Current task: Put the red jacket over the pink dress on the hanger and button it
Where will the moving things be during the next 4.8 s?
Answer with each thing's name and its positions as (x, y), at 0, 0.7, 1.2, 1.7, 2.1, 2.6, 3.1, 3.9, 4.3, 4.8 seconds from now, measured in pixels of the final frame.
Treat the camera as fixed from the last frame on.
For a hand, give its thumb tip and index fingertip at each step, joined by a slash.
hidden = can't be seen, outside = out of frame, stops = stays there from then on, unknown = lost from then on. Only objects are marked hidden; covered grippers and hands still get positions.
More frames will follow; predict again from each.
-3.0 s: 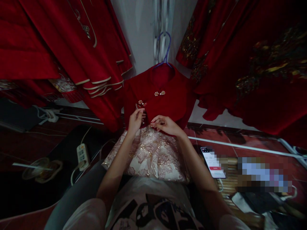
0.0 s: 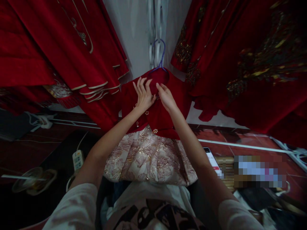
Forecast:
red jacket with flower buttons: (158, 106) (158, 85) (156, 85) (157, 92) (156, 97) (161, 104) stops
pink brocade dress: (150, 157) (150, 157) (150, 157) (150, 157) (151, 144) (152, 145) (151, 145) (153, 147) (151, 148) (151, 148)
left hand: (157, 91)/(153, 81) (128, 85)/(126, 83) (124, 77)/(121, 85) unknown
right hand: (156, 82)/(159, 82) (186, 83)/(188, 82) (176, 78)/(178, 79) (177, 78)/(178, 87) (180, 81)/(180, 89) (189, 87)/(188, 88) (199, 84)/(197, 84) (198, 84)/(193, 87) (201, 93)/(199, 93) (204, 91)/(203, 93)

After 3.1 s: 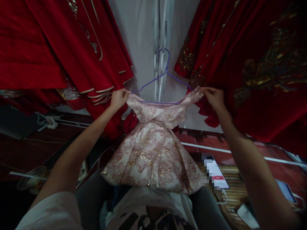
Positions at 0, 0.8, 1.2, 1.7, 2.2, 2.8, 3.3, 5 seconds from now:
red jacket with flower buttons: (130, 121) (130, 121) (130, 121) (130, 121) (130, 121) (130, 121) (130, 121) (128, 102)
left hand: (130, 93)/(130, 94) (163, 112)/(162, 113) (160, 111)/(160, 113) (160, 110)/(160, 112) (167, 109)/(166, 112) (125, 96)/(126, 99) (129, 92)/(130, 94) (140, 73)/(138, 76)
right hand: (202, 90)/(200, 90) (201, 90)/(196, 93) (204, 99)/(202, 99) (207, 97)/(206, 99) (193, 82)/(191, 84) (193, 79)/(189, 86) (192, 79)/(190, 88) (192, 80)/(190, 90)

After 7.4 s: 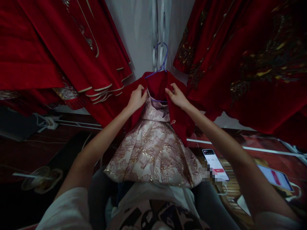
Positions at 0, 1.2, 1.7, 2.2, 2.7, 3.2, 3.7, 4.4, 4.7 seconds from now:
red jacket with flower buttons: (158, 91) (162, 94) (161, 93) (162, 92) (163, 92) (162, 100) stops
left hand: (148, 92)/(147, 92) (158, 104)/(157, 102) (158, 105)/(158, 103) (160, 104)/(160, 104) (158, 99)/(159, 99) (154, 119)/(153, 110) (166, 119)/(165, 112) (144, 112)/(143, 109) (141, 113)/(137, 110)
right hand: (164, 87)/(165, 88) (160, 99)/(158, 96) (159, 103)/(158, 96) (160, 102)/(158, 96) (161, 98)/(158, 92) (169, 109)/(169, 104) (166, 104)/(169, 100) (151, 115)/(155, 111) (151, 110)/(152, 106)

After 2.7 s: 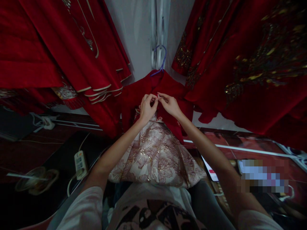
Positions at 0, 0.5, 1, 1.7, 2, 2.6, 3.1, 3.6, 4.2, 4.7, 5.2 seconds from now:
red jacket with flower buttons: (161, 93) (160, 101) (159, 102) stops
left hand: (157, 100)/(157, 100) (152, 119)/(151, 111) (164, 120)/(163, 112) (142, 112)/(141, 110) (140, 114)/(136, 110) (141, 112)/(140, 109) (142, 111)/(141, 109) (137, 121)/(136, 116) (138, 123)/(137, 121) (144, 123)/(140, 121) (144, 124)/(141, 123)
right hand: (159, 99)/(156, 93) (167, 110)/(167, 105) (164, 105)/(167, 101) (149, 116)/(153, 112) (149, 110)/(150, 106) (143, 110)/(145, 107) (144, 109)/(145, 108) (152, 115)/(149, 113) (152, 129)/(153, 125) (157, 129)/(159, 127) (145, 122)/(146, 119)

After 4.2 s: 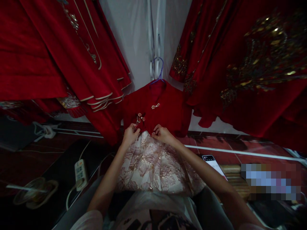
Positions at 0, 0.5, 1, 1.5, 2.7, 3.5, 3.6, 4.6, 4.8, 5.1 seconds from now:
left hand: (139, 129)/(138, 127) (145, 129)/(141, 127) (145, 130)/(142, 129) (146, 129)/(145, 128) (146, 131)/(144, 130) (147, 131)/(145, 131) (147, 131)/(145, 130) (145, 127)/(143, 127) (141, 118)/(142, 114) (143, 118)/(145, 117)
right hand: (153, 135)/(154, 131) (158, 134)/(159, 132) (146, 127)/(147, 125) (148, 127)/(147, 126) (147, 131)/(148, 127) (148, 132)/(147, 130) (148, 132)/(147, 130) (149, 132)/(149, 130) (154, 135)/(151, 133) (156, 133)/(154, 131)

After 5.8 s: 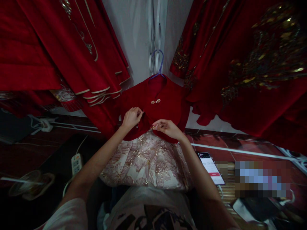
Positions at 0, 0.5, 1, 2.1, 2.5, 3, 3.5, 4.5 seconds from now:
red jacket with flower buttons: (156, 107) (158, 111) (160, 111) (156, 91) (156, 89) (153, 96) (156, 106) (156, 106)
pink brocade dress: (149, 160) (149, 160) (149, 160) (149, 160) (149, 160) (147, 148) (149, 149) (149, 153)
left hand: (142, 112)/(142, 113) (159, 103)/(157, 101) (158, 104)/(157, 102) (122, 91)/(122, 87) (121, 80)/(121, 76) (122, 86)/(123, 89) (128, 98)/(131, 97) (147, 106)/(145, 109)
right hand: (155, 128)/(153, 126) (165, 135)/(161, 134) (167, 135)/(164, 134) (173, 90)/(177, 90) (180, 87)/(185, 92) (185, 86)/(191, 93) (187, 86)/(188, 92) (181, 111)/(183, 113)

